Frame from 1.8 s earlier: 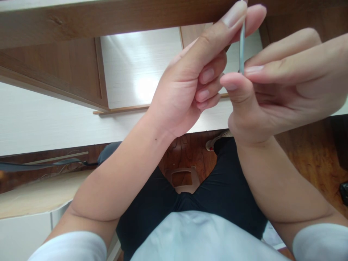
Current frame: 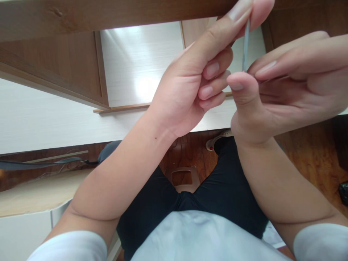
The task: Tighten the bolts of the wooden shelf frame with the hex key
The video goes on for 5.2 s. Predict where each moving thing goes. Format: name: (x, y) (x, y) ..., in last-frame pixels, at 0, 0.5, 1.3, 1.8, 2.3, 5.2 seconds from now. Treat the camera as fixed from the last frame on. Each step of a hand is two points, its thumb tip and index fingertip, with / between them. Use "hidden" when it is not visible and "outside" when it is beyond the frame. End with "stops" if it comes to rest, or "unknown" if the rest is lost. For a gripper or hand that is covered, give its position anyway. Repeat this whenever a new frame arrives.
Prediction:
silver L-shaped hex key: (246, 48) (246, 47) (252, 46) (246, 49) (255, 46) hidden
left hand: (239, 12)/(277, 10) (240, 14)/(270, 26) (243, 8)/(286, 28) (238, 7)/(267, 8) (243, 9)/(275, 1) unknown
right hand: (230, 76)/(239, 93) (226, 70)/(223, 91) (243, 66)/(244, 79) unknown

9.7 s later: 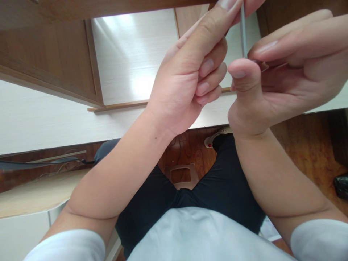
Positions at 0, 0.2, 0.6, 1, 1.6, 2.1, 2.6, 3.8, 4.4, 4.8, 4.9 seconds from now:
silver L-shaped hex key: (244, 35) (243, 36) (238, 36) (241, 33) (245, 33) (249, 30) (245, 29) (245, 33) (248, 28) (246, 30) (246, 31)
right hand: outside/(265, 77) outside/(252, 82) (232, 60)/(224, 85) (235, 53)/(218, 83) (294, 50)/(250, 53) unknown

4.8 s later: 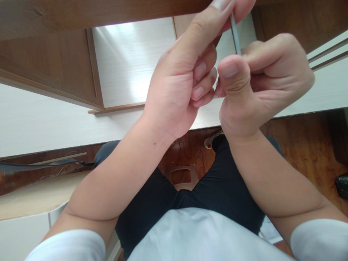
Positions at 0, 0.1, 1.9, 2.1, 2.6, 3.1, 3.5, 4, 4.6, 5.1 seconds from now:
silver L-shaped hex key: (235, 36) (235, 37) (241, 35) (237, 36) (233, 37) (228, 35) (224, 39) (236, 20) (228, 31) (229, 22)
left hand: outside/(249, 1) outside/(250, 9) outside outside outside/(251, 1) unknown

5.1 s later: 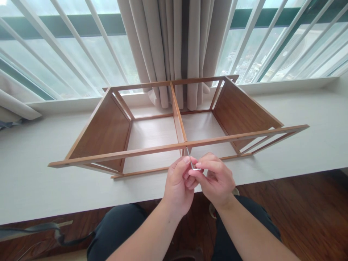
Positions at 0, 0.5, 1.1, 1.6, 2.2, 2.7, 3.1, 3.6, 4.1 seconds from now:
right hand: (189, 172)/(196, 168) (190, 170)/(196, 166) (188, 170)/(196, 171) (186, 169)/(192, 180) (186, 174)/(195, 172) (189, 171)/(201, 165) (191, 170)/(200, 165) (192, 170)/(199, 169) (189, 172)/(192, 179)

